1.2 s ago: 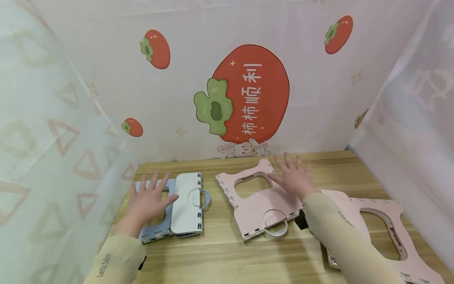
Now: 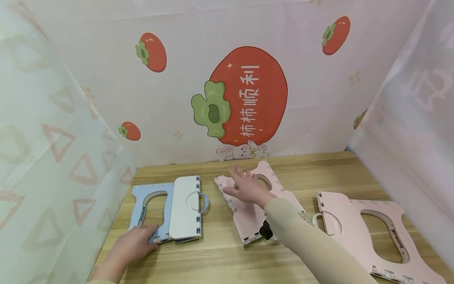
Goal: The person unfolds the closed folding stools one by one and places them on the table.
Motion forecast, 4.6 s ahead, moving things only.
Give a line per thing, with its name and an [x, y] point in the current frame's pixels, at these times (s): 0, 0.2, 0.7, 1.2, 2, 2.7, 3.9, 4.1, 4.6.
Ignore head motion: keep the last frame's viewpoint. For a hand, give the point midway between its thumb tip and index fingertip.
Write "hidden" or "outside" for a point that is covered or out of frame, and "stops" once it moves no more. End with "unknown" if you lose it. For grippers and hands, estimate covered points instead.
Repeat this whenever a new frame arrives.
right hand: [222, 179] [216, 183] [205, 192] [199, 200] [199, 207] [202, 202] stops

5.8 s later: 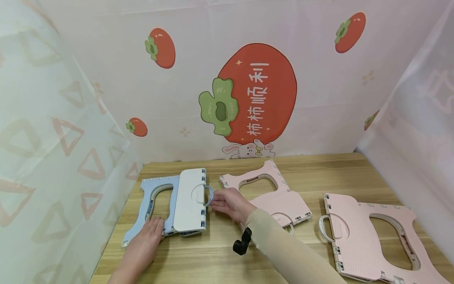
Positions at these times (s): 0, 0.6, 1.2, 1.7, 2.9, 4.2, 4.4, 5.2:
blue and white folding stool: [175, 204] [175, 203] [177, 200] [178, 199] [178, 197] [179, 194] stops
left hand: [157, 230] [158, 228] [161, 227] [162, 226] [163, 225] [166, 221] stops
right hand: [208, 196] [210, 193] [212, 188] [213, 184] [212, 180] [211, 172] [210, 171] [209, 168]

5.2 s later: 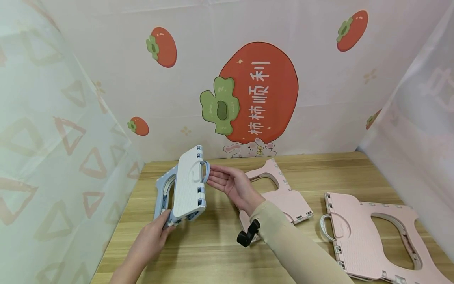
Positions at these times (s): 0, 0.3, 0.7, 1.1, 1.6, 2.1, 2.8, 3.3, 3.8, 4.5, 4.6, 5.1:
left hand: [169, 220] [169, 219] [169, 219] [170, 219] [171, 218] [172, 218] [171, 218] [174, 217] [175, 217] [177, 217] stops
right hand: [210, 167] [210, 166] [209, 165] [209, 165] [209, 164] [210, 163] [209, 162] [209, 161] [208, 160] [206, 159] stops

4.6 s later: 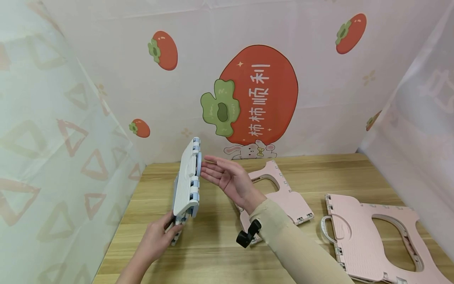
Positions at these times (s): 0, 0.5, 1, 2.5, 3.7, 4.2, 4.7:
left hand: [178, 218] [180, 217] [182, 218] [186, 219] [189, 217] [187, 216] [185, 215]
right hand: [206, 160] [205, 159] [204, 159] [200, 160] [196, 164] [202, 172] [195, 196]

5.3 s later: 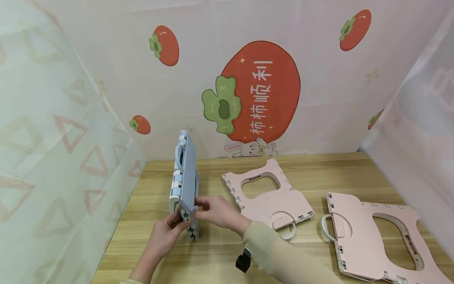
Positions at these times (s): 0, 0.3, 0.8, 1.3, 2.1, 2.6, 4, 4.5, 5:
blue and white folding stool: [186, 182] [187, 182] [187, 182] [185, 182] [182, 184] [181, 184] [178, 186] stops
left hand: [185, 213] [184, 213] [185, 215] [180, 217] [175, 219] [173, 219] [164, 218] stops
right hand: [185, 210] [184, 214] [187, 215] [187, 215] [192, 214] [195, 214] [200, 211] stops

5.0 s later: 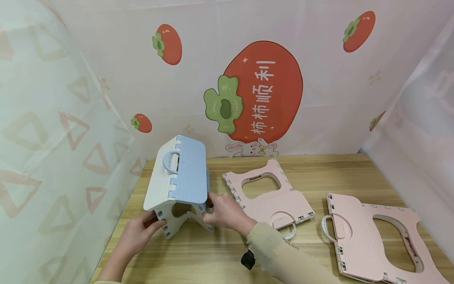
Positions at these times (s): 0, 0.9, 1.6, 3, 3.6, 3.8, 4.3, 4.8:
left hand: [161, 217] [157, 216] [135, 182] [166, 182] stops
right hand: [201, 211] [204, 204] [201, 178] [183, 184] unknown

